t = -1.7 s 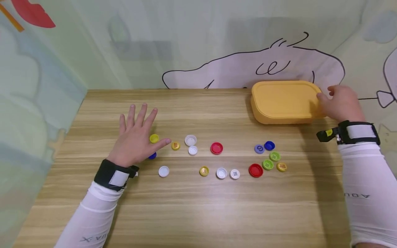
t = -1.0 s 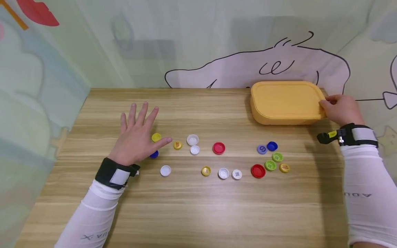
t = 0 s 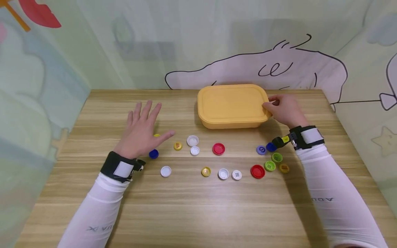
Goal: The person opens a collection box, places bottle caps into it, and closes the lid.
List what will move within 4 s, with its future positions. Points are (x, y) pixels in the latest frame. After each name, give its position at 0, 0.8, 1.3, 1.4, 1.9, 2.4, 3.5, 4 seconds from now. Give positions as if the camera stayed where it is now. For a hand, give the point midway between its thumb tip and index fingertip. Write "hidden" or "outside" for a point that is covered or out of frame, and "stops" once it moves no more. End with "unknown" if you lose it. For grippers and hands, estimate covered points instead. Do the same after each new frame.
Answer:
yellow box lid: hidden (205, 106) (206, 106) (206, 106) (206, 105) (206, 105) (209, 100) (225, 91)

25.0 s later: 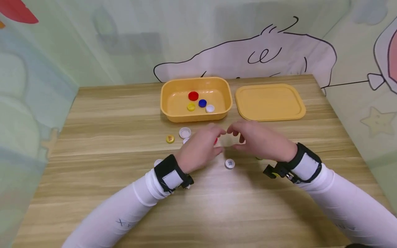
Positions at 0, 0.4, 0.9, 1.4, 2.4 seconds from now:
white bottle cap with QR code: (230, 163) (230, 163) (229, 162) (229, 160) (215, 104)
left hand: (229, 142) (232, 160) (232, 163) (232, 160) (221, 108)
right hand: (233, 142) (232, 161) (233, 164) (232, 162) (221, 110)

